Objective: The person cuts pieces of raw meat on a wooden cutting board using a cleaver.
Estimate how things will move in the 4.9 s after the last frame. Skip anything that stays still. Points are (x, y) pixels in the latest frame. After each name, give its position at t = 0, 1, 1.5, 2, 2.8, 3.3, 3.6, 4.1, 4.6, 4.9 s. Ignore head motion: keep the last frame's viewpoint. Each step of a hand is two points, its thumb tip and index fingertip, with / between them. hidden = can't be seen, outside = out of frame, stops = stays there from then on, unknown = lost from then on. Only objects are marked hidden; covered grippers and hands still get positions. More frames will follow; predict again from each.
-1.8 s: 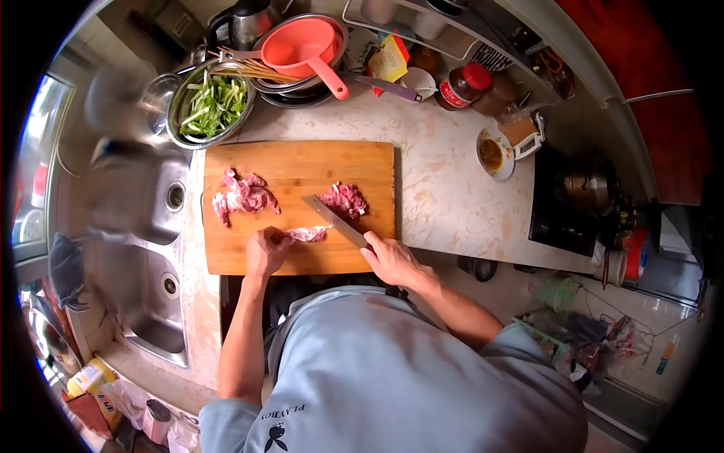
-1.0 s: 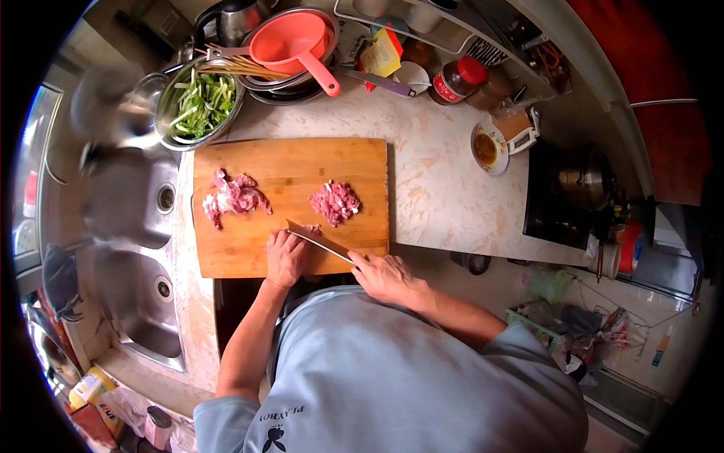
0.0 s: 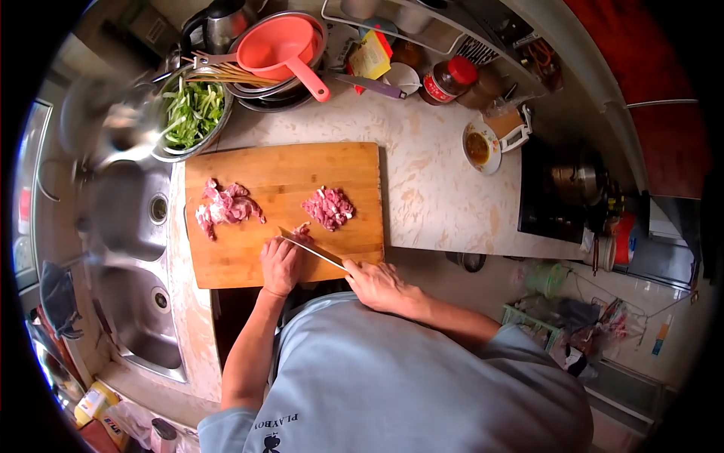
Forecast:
steel cleaver: (315, 250) (297, 240) (308, 245) (320, 252) (309, 251) (317, 236) (296, 243) (308, 255) (310, 251) (322, 227)
right hand: (350, 277)/(354, 270) (335, 267)/(336, 263) (346, 272)/(349, 263) (358, 276)/(361, 269) (346, 276)/(350, 269) (345, 260)/(352, 253) (333, 267)/(335, 260) (342, 277)/(348, 270) (344, 272)/(348, 265) (343, 252)/(351, 247)

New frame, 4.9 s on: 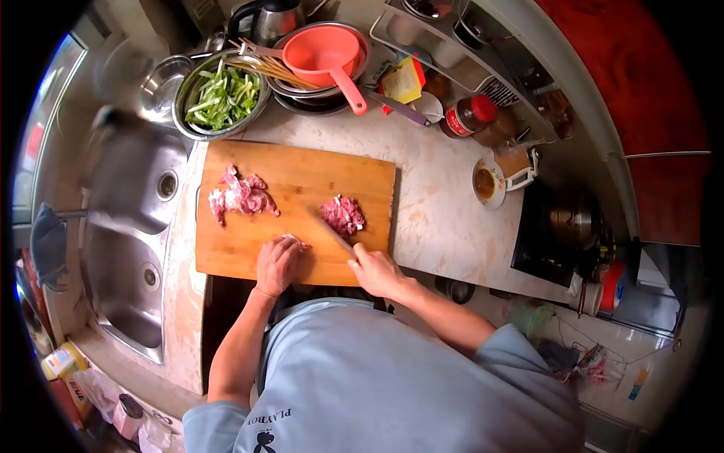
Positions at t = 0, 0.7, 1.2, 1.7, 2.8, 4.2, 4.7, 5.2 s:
steel cleaver: (334, 233) (326, 259) (323, 251) (316, 256) (307, 240) (316, 253) (332, 227) (298, 238)
right hand: (350, 260)/(358, 257) (353, 284)/(359, 276) (344, 273)/(351, 269) (346, 281)/(354, 276) (338, 266)/(343, 260) (348, 275)/(352, 269) (352, 255)/(360, 250) (333, 264)/(339, 258)

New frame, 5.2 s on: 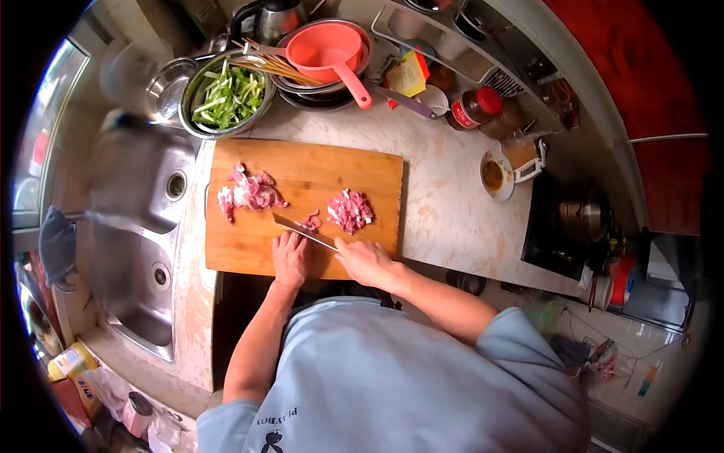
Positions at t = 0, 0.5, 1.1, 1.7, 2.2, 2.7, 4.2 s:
steel cleaver: (307, 232) (313, 243) (315, 246) (312, 241) (286, 237) (322, 236) (311, 228)
strip of raw meat: (300, 234) (291, 240) (291, 240) (295, 239) (286, 242) (294, 241) (293, 241)
left hand: (307, 247)/(310, 234) (289, 255)/(293, 242) stops
right hand: (341, 258)/(348, 252) (344, 266)/(355, 262) (350, 271)/(354, 265) (345, 263)/(352, 259) (324, 261)/(325, 255) (349, 255)/(354, 252) (337, 247)/(342, 242)

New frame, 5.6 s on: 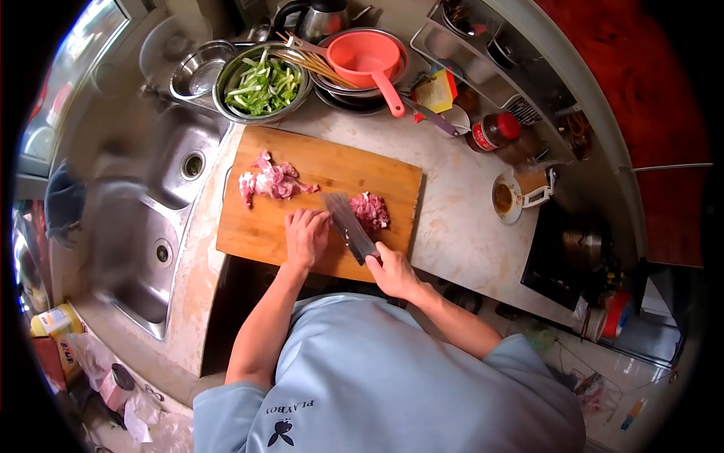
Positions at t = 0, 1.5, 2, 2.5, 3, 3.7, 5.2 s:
steel cleaver: (351, 228) (317, 238) (320, 246) (332, 222) (303, 233) (304, 236) (328, 231)
left hand: (326, 220)/(327, 214) (304, 245)/(308, 236) (299, 248)/(302, 241) (299, 246)/(303, 235) (298, 246)/(301, 238) (297, 248)/(301, 238) (294, 244)/(296, 237)
right hand: (369, 257)/(375, 255) (350, 262)/(352, 256) (359, 268)/(357, 261) (359, 249)/(359, 245) (340, 256)/(341, 251) (340, 259)/(342, 252) (351, 255)/(354, 252)

